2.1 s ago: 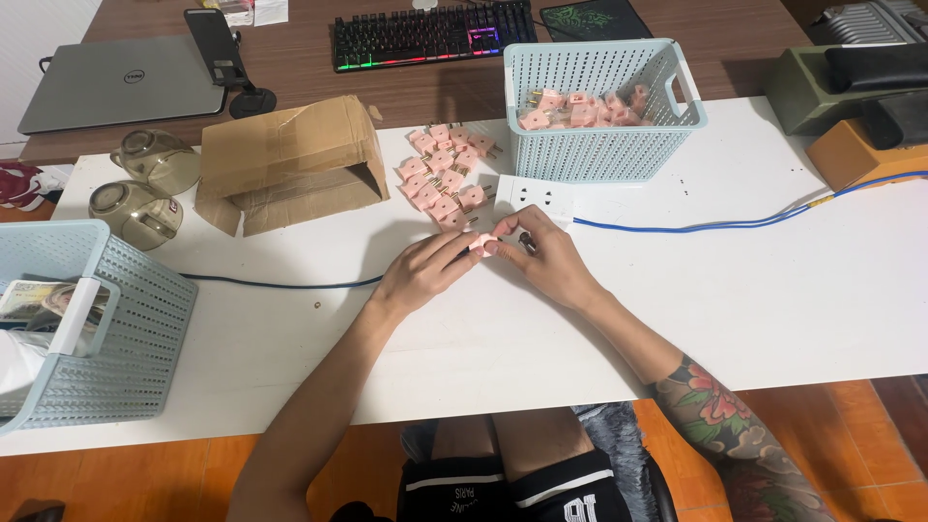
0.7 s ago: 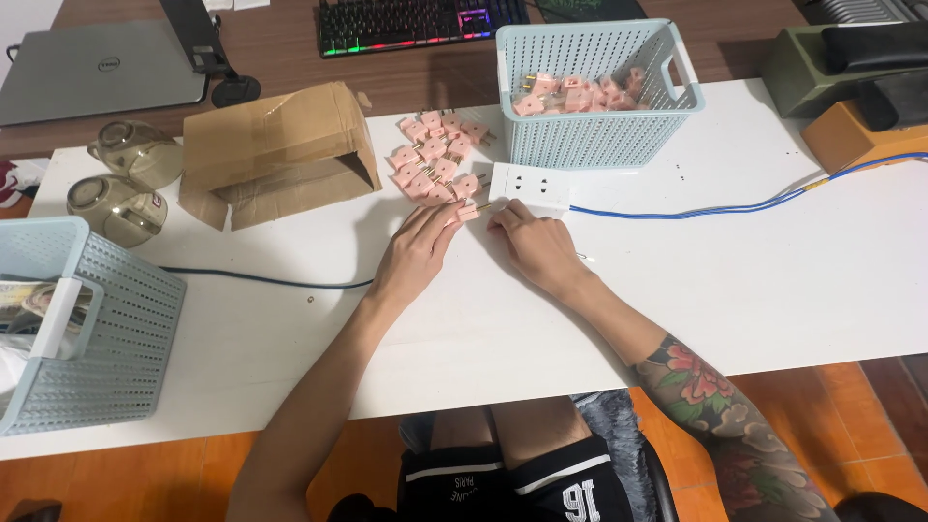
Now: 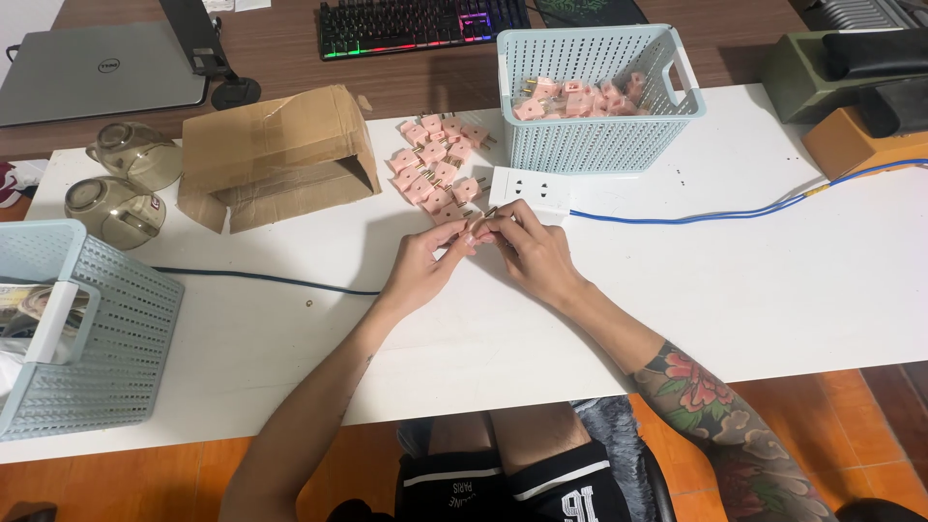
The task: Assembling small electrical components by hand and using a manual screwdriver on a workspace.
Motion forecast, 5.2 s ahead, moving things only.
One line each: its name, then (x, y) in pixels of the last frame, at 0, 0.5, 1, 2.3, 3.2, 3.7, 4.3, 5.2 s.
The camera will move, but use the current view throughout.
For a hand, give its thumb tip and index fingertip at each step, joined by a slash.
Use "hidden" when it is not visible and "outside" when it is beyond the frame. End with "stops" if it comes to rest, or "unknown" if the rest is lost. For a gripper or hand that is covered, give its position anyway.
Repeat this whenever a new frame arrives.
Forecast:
pink plug on a blue cable: (476, 228) (476, 227) (471, 222) (439, 192) (435, 192) (442, 195) (448, 199) (445, 202)
left hand: (474, 240)/(480, 225) (471, 239)/(476, 225) (469, 232)/(474, 224) (433, 206)/(435, 196) (434, 211)/(423, 195) (434, 212)/(433, 189) (442, 216)/(439, 206) (436, 216)/(436, 206)
right hand: (490, 232)/(486, 233) (481, 234)/(489, 210) (491, 219)/(499, 196) (494, 227)/(494, 215) (492, 230)/(492, 219) (489, 232)/(499, 222) (486, 228)/(492, 221) (487, 224)/(480, 230)

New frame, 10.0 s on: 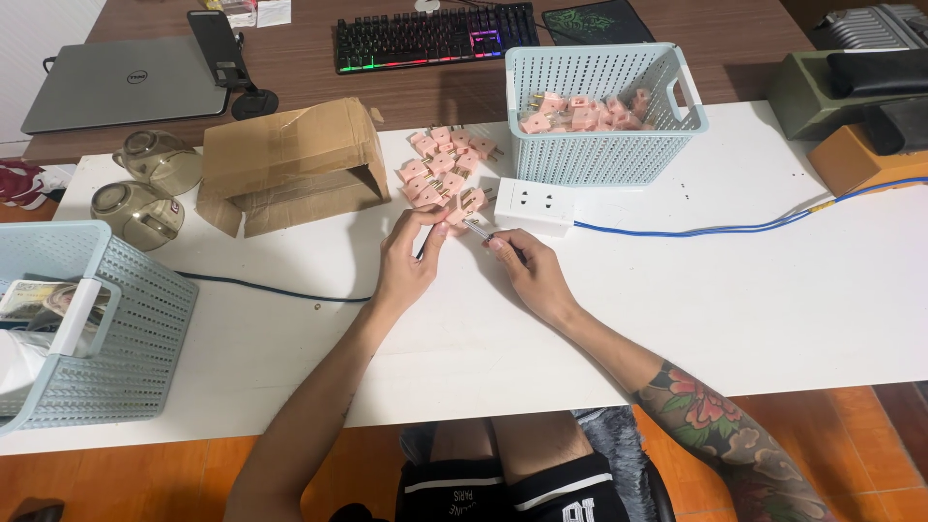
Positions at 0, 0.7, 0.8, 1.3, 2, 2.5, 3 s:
pink plug on a blue cable: (455, 216) (452, 214) (452, 214) (444, 205) (451, 213) (461, 243) (472, 265)
white power socket with blue cord: (534, 206) (534, 206) (534, 206) (534, 206) (533, 202) (496, 266) (493, 279)
left hand: (443, 226)/(445, 216) (440, 224)/(441, 213) (438, 223)/(440, 214) (434, 219)/(432, 202) (450, 233)/(461, 215) (446, 237)/(476, 239) (463, 256)/(470, 268)
right hand: (491, 238)/(486, 245) (487, 249)/(485, 259) (489, 249)/(486, 259) (490, 252)/(491, 244) (522, 223)/(539, 178) (490, 302)/(499, 238) (487, 305)/(490, 246)

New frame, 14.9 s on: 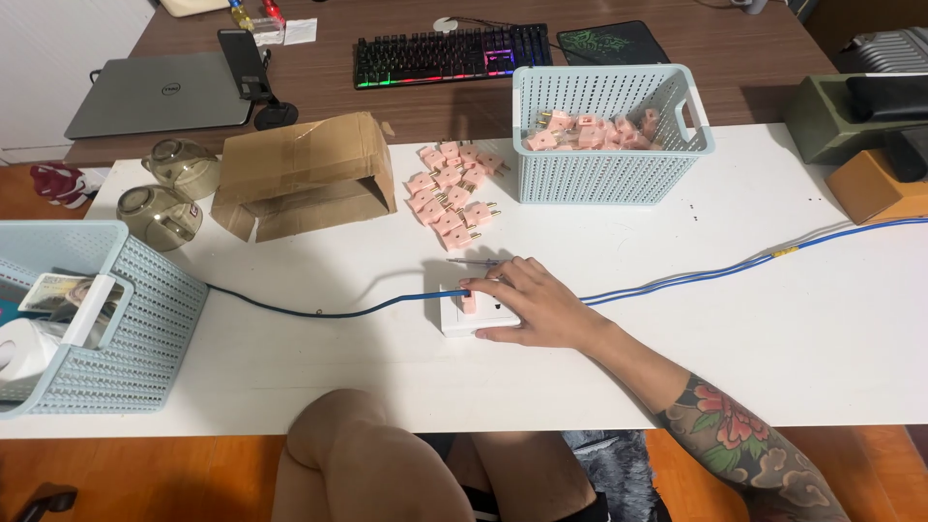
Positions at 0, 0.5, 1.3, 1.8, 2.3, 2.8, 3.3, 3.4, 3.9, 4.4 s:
white power socket with blue cord: (481, 309) (481, 309) (481, 309) (491, 280) (496, 270) stops
left hand: (420, 329)/(439, 356) (480, 205)/(480, 200) (453, 235)/(458, 225) (461, 284)/(476, 240) (476, 311)/(482, 243) (486, 306)/(481, 246) (484, 299)/(479, 250) stops
right hand: (478, 335)/(465, 283) (475, 329)/(466, 279) (478, 327)/(465, 273) (487, 307)/(484, 249) (488, 300)/(489, 246) stops

